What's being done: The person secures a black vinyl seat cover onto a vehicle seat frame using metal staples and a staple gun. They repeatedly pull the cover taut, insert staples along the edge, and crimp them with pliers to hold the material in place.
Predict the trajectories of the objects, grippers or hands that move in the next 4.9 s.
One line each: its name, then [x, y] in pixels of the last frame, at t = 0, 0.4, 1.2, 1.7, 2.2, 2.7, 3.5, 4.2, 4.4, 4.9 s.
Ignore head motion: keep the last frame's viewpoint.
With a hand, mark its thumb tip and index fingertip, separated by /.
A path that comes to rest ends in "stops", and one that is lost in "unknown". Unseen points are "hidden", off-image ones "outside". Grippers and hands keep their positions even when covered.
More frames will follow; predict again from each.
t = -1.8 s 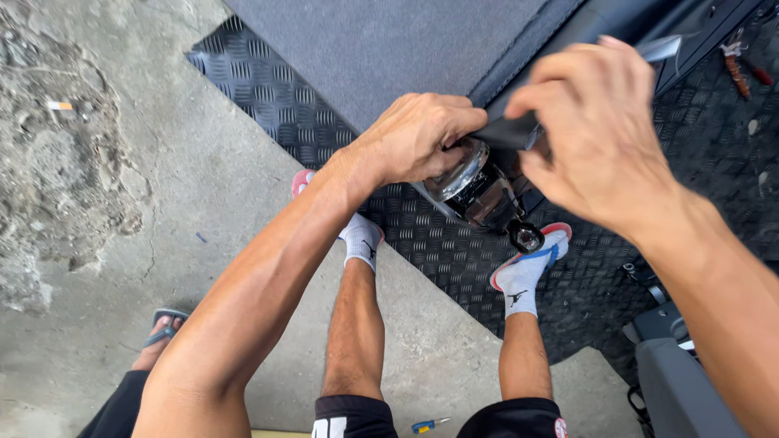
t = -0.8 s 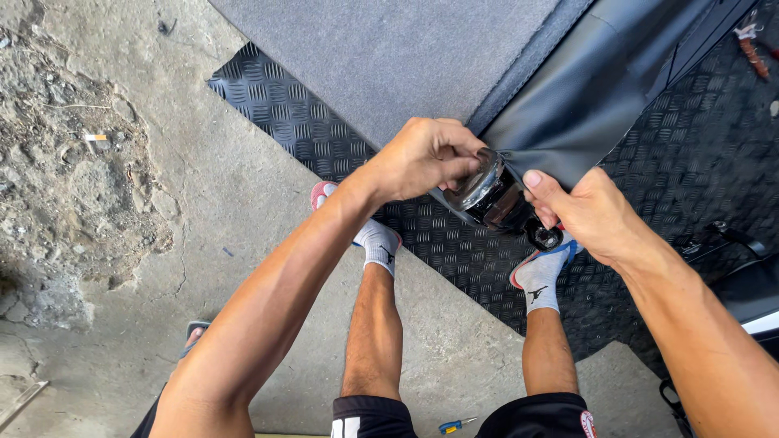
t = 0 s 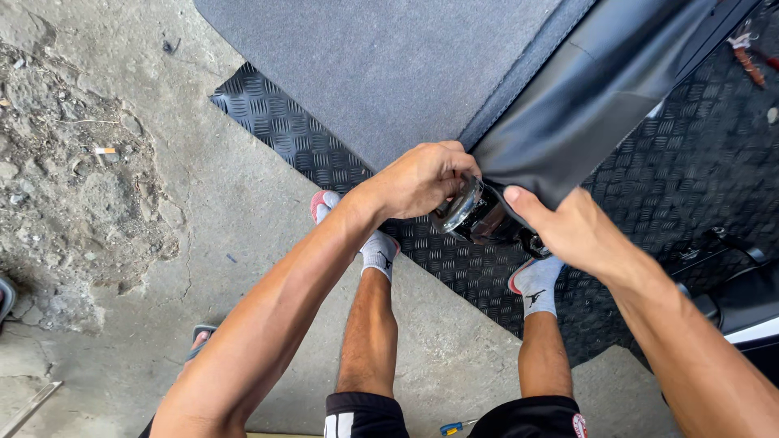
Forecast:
vehicle seat with grey back and rusty metal frame: [517, 67] [532, 76] [525, 111] [532, 100] [571, 56] [566, 58] [524, 84] [506, 78] [515, 75] [522, 71]
black vinyl seat cover: [584, 97] [592, 110] [571, 133] [570, 123] [589, 84] [603, 84] [572, 105] [588, 117] [597, 111] [602, 101]
left hand: [462, 188]/[473, 183] [468, 188]/[479, 169] [450, 199]/[473, 190] [477, 150]/[471, 157] [493, 194]/[485, 188] [500, 182]/[483, 174] [420, 166]/[388, 151] [478, 194]/[455, 200] [477, 198]/[452, 196] [467, 195]/[454, 189]
right hand: [514, 193]/[516, 190] [525, 213]/[517, 200] [515, 207]/[526, 182] [518, 209]/[512, 208] [556, 179]/[533, 191] [528, 180]/[523, 164] [523, 183]/[537, 175] [538, 182]/[553, 174] [541, 182]/[552, 176] [536, 183]/[542, 176]

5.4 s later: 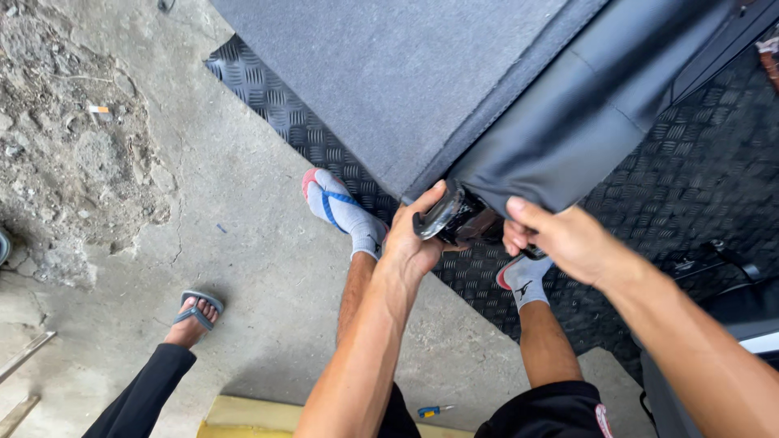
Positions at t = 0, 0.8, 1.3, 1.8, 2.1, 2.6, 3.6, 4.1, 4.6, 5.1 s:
vehicle seat with grey back and rusty metal frame: [523, 73] [556, 39] [542, 74] [536, 84] [543, 78] [550, 78] [527, 84] [542, 58] [560, 51] [598, 38]
black vinyl seat cover: [590, 109] [590, 79] [602, 88] [595, 87] [606, 89] [598, 96] [577, 91] [614, 49] [650, 21] [703, 0]
left hand: [438, 183]/[450, 185] [457, 275]/[443, 264] [537, 133]/[507, 91] [526, 131]/[496, 90] [534, 130]/[499, 89] [553, 74]/[513, 46] [538, 117]/[513, 53] [566, 131]/[532, 65] [569, 136]/[535, 72] [533, 135]/[508, 71]
right hand: [514, 203]/[514, 224] [494, 195]/[499, 201] [479, 210]/[483, 222] [562, 156]/[535, 165] [553, 127]/[527, 141] [557, 142]/[540, 116] [557, 123]/[549, 131] [575, 128]/[568, 139] [588, 150]/[586, 158] [727, 167]/[731, 169]

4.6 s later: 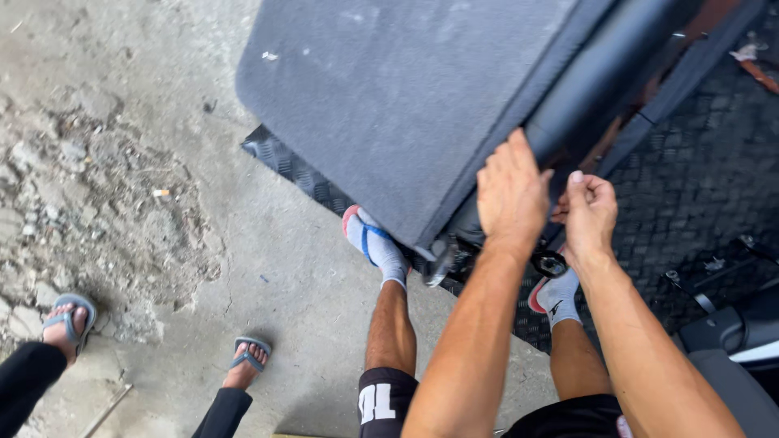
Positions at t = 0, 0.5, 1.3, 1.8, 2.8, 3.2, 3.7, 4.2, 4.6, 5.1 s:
vehicle seat with grey back and rusty metal frame: [536, 97] [569, 86] [551, 30] [576, 46] [661, 46] stops
black vinyl seat cover: [596, 79] [578, 69] outside [510, 8] [602, 57] stops
red and orange handled pliers: [755, 66] [755, 66] [755, 66] [755, 66] [755, 66] [755, 66] [755, 66] [755, 66] [755, 45] outside
small metal hog ring staples: hidden hidden hidden outside outside outside [674, 118] [696, 113] [731, 113] [702, 147]
left hand: [551, 174]/[510, 127] [518, 177]/[485, 131] [449, 163]/[418, 119] [461, 164]/[413, 123] [564, 162]/[574, 117] outside [682, 117]/[676, 116] [701, 114]/[698, 106] [731, 109]/[729, 106] [700, 155]/[693, 146]
right hand: [577, 178]/[577, 184] [724, 171]/[730, 172] outside outside outside outside [731, 111]/[731, 107] [731, 90]/[735, 71] [745, 55]/[767, 36] outside

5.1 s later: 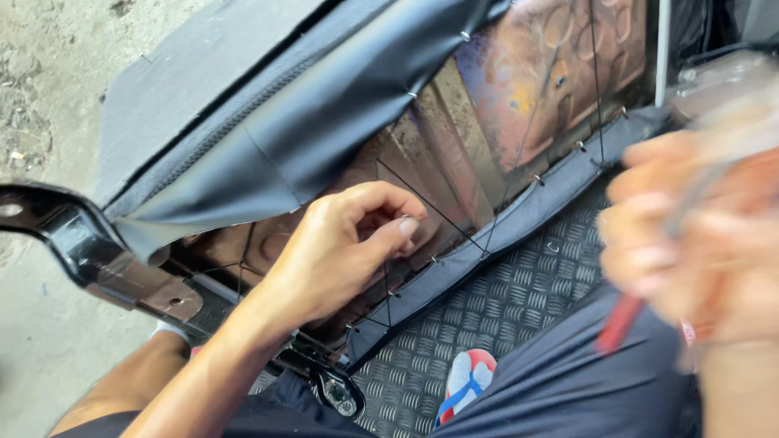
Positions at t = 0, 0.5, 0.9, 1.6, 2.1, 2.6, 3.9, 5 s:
black vinyl seat cover: [329, 122] [329, 122] [329, 122] [329, 122] [343, 101] [329, 112] [312, 125] hidden
red and orange handled pliers: [700, 195] [415, 230] [392, 237] [394, 234] [435, 231] [507, 307] [495, 286] [495, 286]
small metal hog ring staples: [416, 223] [271, 189] [287, 195] [345, 194] [415, 176] [480, 299] hidden hidden
left hand: [408, 229]/[412, 222] [277, 204]/[266, 157] [281, 212]/[273, 158] [318, 214]/[311, 168] [281, 227]/[247, 164] [211, 180]/[211, 166] [249, 225]/[238, 228] unknown
right hand: [702, 194]/[617, 174] [397, 256]/[380, 226] [391, 271]/[394, 283] [395, 243]/[384, 252] [424, 249]/[415, 232] [523, 318]/[502, 296] [320, 157]/[271, 155] unknown

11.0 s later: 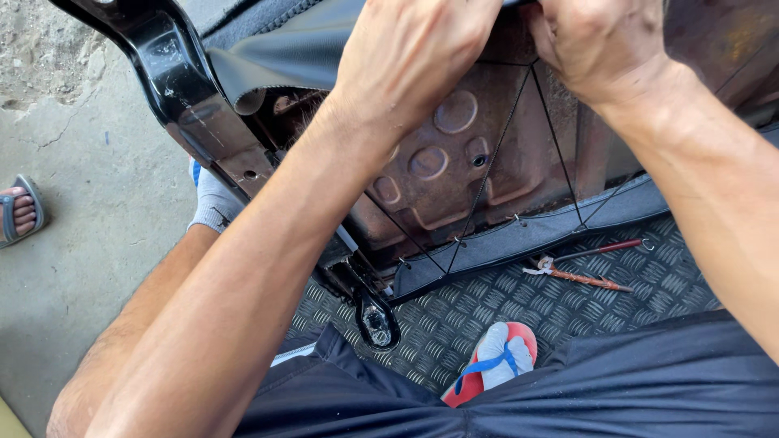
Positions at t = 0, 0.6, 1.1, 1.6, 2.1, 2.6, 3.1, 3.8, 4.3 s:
black vinyl seat cover: [323, 43] [339, 40] outside outside outside outside outside outside outside
right hand: [552, 10]/[548, 7] [532, 19]/[525, 21] [512, 26]/[507, 17] [509, 51]/[513, 39] [510, 42]/[502, 19] [501, 30]/[503, 21] [506, 13]/outside outside outside

